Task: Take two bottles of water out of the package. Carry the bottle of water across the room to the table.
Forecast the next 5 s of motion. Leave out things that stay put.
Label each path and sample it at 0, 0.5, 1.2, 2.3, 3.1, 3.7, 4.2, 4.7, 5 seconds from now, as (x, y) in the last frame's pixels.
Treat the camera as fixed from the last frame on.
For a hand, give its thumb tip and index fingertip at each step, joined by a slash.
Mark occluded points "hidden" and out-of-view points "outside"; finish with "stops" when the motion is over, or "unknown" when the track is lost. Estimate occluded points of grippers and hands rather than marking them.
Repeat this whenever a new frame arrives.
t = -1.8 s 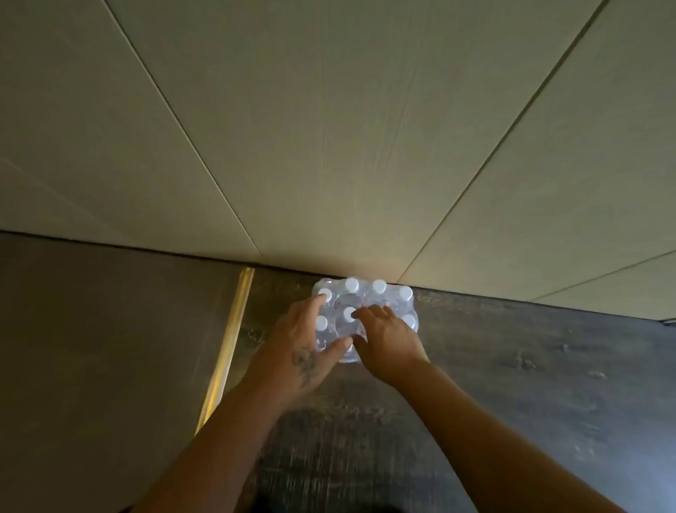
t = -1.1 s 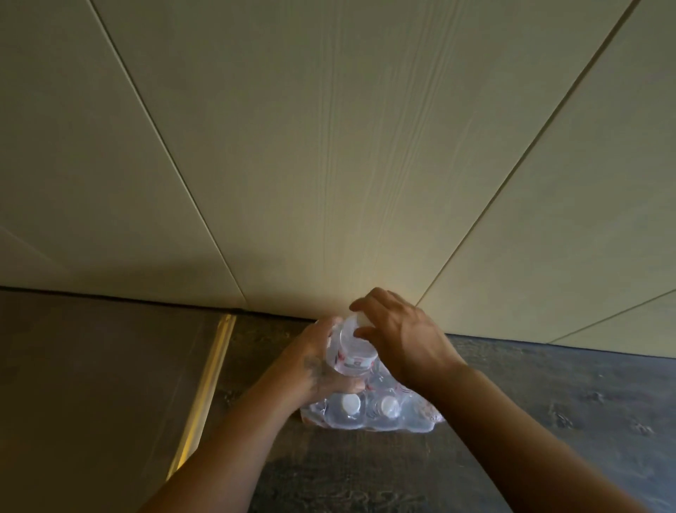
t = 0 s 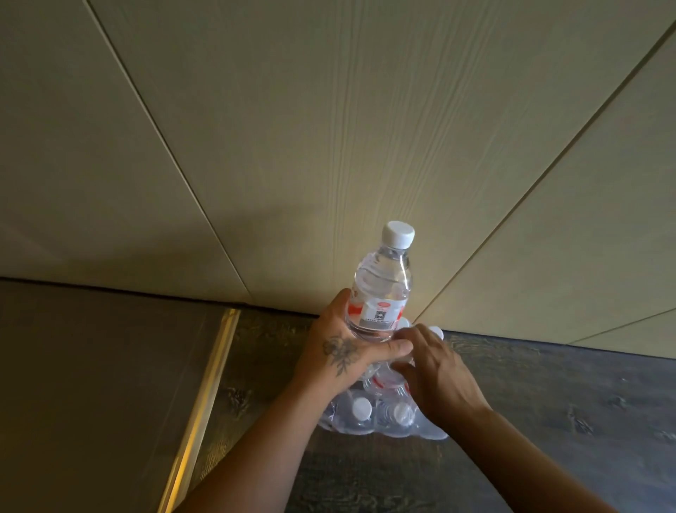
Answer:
clear water bottle with red and white label: (377, 307) (352, 295) (358, 290) (361, 297) hidden hidden hidden hidden hidden
clear water bottle with red and white label: (390, 376) (421, 307) (416, 299) (432, 316) hidden hidden hidden hidden hidden
left hand: (413, 348)/(379, 302) (370, 340)/(355, 312) (388, 338)/(368, 295) (402, 345)/(376, 300) unknown
right hand: (393, 364)/(392, 338) (446, 260)/(455, 226) (428, 264)/(433, 233) (424, 293)/(418, 287) unknown

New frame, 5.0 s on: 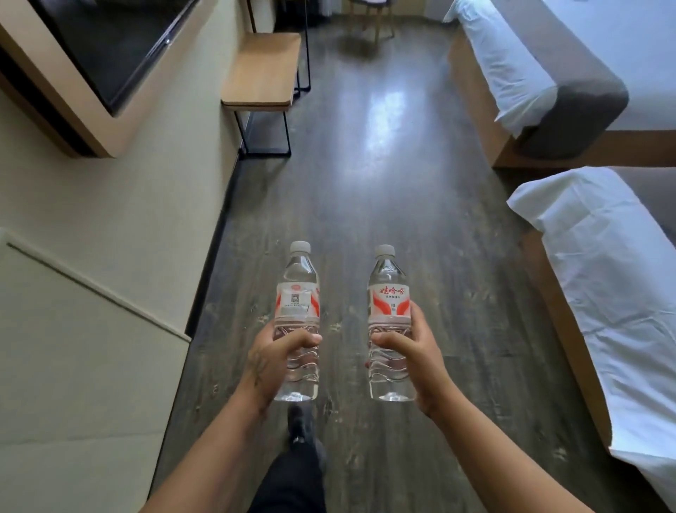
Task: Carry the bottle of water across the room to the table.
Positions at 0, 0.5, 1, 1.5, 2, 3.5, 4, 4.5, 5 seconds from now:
clear water bottle with red and white label: (297, 322) (297, 137) (325, 45) outside outside outside outside outside outside
clear water bottle with red and white label: (390, 324) (354, 142) (359, 44) outside outside outside outside outside outside
left hand: (315, 342)/(314, 325) (306, 144)/(308, 148) (333, 47)/(332, 52) outside outside outside outside outside outside
right hand: (373, 339)/(385, 302) (339, 145)/(355, 137) (350, 40)/(359, 45) outside outside outside outside outside outside

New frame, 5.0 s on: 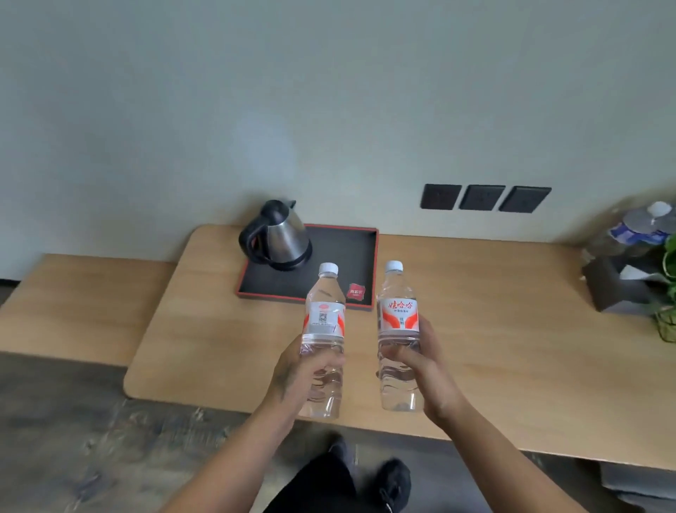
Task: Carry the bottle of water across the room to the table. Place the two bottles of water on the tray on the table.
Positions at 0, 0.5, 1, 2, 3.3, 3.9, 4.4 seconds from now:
clear water bottle with red and white label: (323, 341) (322, 300) (332, 267) (346, 221) (340, 211) stops
clear water bottle with red and white label: (398, 336) (385, 300) (375, 275) (372, 219) (362, 214) stops
left hand: (342, 363)/(340, 352) (335, 318)/(334, 313) (345, 285)/(340, 271) (353, 240)/(350, 220) (338, 200)/(341, 192) (349, 201)/(340, 194) (348, 206)/(340, 196)
right hand: (384, 356)/(391, 319) (372, 312)/(382, 282) (361, 290)/(376, 265) (363, 235)/(371, 211) (369, 199)/(360, 189) (376, 199)/(367, 193) (366, 206)/(364, 192)

